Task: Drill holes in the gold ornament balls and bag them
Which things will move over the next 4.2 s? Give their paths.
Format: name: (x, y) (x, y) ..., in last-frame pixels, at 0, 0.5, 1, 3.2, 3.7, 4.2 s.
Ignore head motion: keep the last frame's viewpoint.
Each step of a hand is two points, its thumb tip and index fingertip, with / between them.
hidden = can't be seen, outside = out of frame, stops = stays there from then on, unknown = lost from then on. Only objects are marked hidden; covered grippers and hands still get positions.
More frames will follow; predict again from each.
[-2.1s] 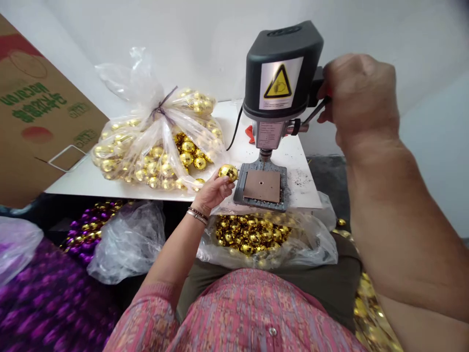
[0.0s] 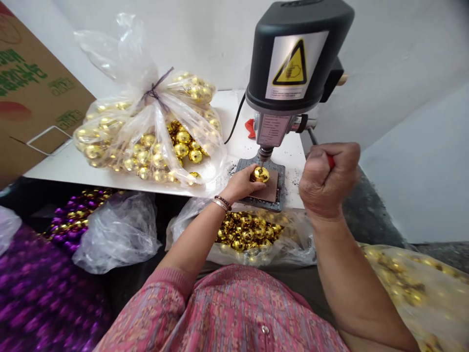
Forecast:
drill press lever with red knob: (320, 149) (326, 122) (325, 123) hidden hidden (332, 102)
gold ornament ball: (194, 179) (194, 179) hidden (253, 171) (261, 175) (261, 175)
left hand: (263, 186)/(262, 168) (259, 189)/(259, 172) (211, 173)/(214, 169) (256, 178)/(254, 165) (261, 186)/(260, 169) (263, 187)/(263, 170)
right hand: (315, 156)/(306, 156) (348, 94)/(340, 115) (361, 99)/(346, 117) unknown

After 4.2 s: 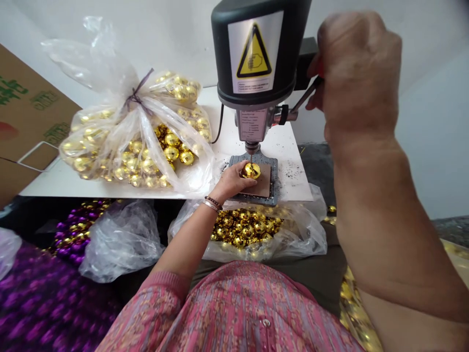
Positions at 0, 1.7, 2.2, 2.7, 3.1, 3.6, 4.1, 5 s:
drill press lever with red knob: (309, 91) hidden hidden (305, 112) (306, 107) (306, 97) (307, 88) (300, 139)
gold ornament ball: (252, 171) (242, 185) hidden hidden hidden hidden hidden hidden
gold ornament ball: hidden hidden hidden (186, 155) (225, 171) (244, 171) (252, 172) (253, 172)
left hand: (256, 183)/(255, 166) (244, 200)/(243, 180) (185, 163)/(189, 158) (197, 156)/(187, 153) (229, 168)/(225, 168) (249, 174)/(242, 167) (254, 181)/(249, 162) (256, 181)/(252, 164)

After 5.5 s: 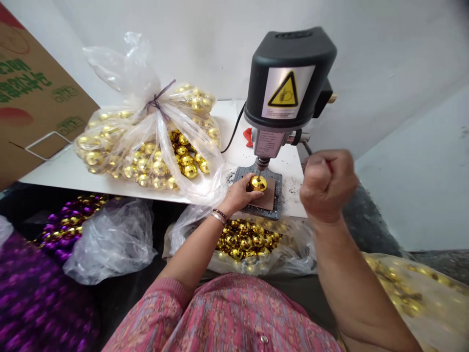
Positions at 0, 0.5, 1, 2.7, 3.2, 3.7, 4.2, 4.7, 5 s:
drill press lever with red knob: (311, 154) (319, 132) (318, 134) hidden (322, 120) (316, 154) (311, 159) (320, 134) (317, 134)
gold ornament ball: (259, 184) (243, 213) hidden hidden hidden hidden hidden hidden hidden
gold ornament ball: hidden hidden hidden (252, 180) (257, 182) (258, 182) (258, 182) (252, 187) (242, 216)
left hand: (261, 192)/(257, 177) (241, 221)/(241, 201) (204, 166)/(206, 164) (257, 186)/(253, 176) (261, 191)/(258, 175) (261, 192)/(258, 175) (262, 192)/(259, 176) (257, 196)/(253, 182) (238, 213)/(237, 192)
right hand: (317, 153)/(308, 159) (341, 106)/(325, 120) (340, 110)/(329, 129) unknown

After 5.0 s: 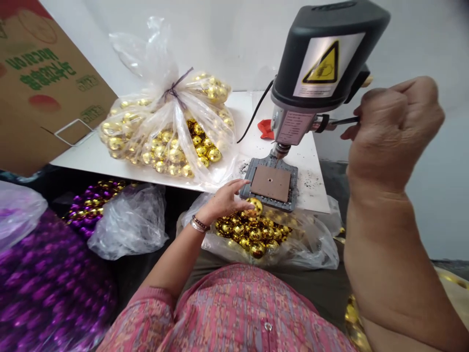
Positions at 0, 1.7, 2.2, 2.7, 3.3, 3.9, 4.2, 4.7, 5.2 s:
drill press lever with red knob: (347, 120) hidden hidden hidden (344, 142) (341, 139) (353, 118) (349, 120) (348, 122)
gold ornament ball: hidden (259, 172) (269, 173) (272, 174) (272, 175) (273, 175) (265, 184) hidden hidden
left hand: (251, 203)/(251, 182) (265, 176)/(261, 168) (272, 181)/(269, 167) (277, 184)/(274, 169) (275, 184)/(274, 172) (275, 184)/(275, 171) (265, 196)/(268, 175) (216, 162)/(221, 158) (215, 166)/(211, 154)

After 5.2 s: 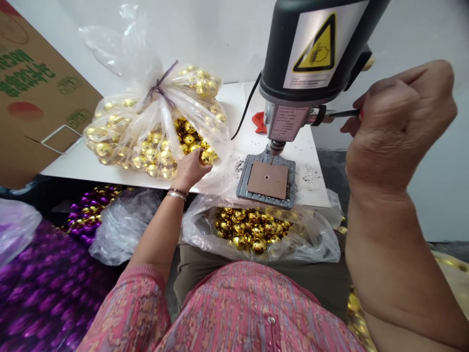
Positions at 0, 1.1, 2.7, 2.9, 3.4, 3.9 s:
drill press lever with red knob: (347, 113) (354, 98) (333, 141) (347, 118) (350, 111) (350, 112)
gold ornament ball: (206, 157) (261, 168) (270, 170) (268, 172) hidden hidden
left hand: (209, 166)/(205, 153) (267, 173)/(264, 166) (273, 181)/(270, 163) (272, 183)/(270, 166) (246, 208)/(247, 191) unknown
right hand: (386, 86)/(380, 102) (397, 23)/(391, 63) (335, 152)/(327, 153) (371, 103)/(354, 122) (403, 65)/(374, 94) (392, 77)/(376, 103)

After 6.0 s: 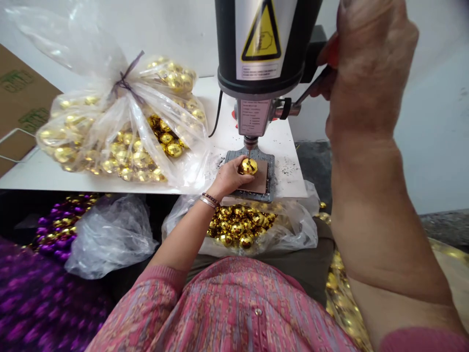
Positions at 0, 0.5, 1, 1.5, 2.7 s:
drill press lever with red knob: (316, 81) (307, 123) (300, 128) (292, 140) (300, 106)
left hand: (252, 178)/(250, 159) (252, 178)/(251, 160) (253, 178)/(251, 159) (253, 178)/(252, 163) (180, 155)/(181, 150)
right hand: outside/(329, 28) (278, 126)/(305, 125) (303, 133)/(300, 144) (291, 153)/(289, 157) (340, 51)/(333, 103)

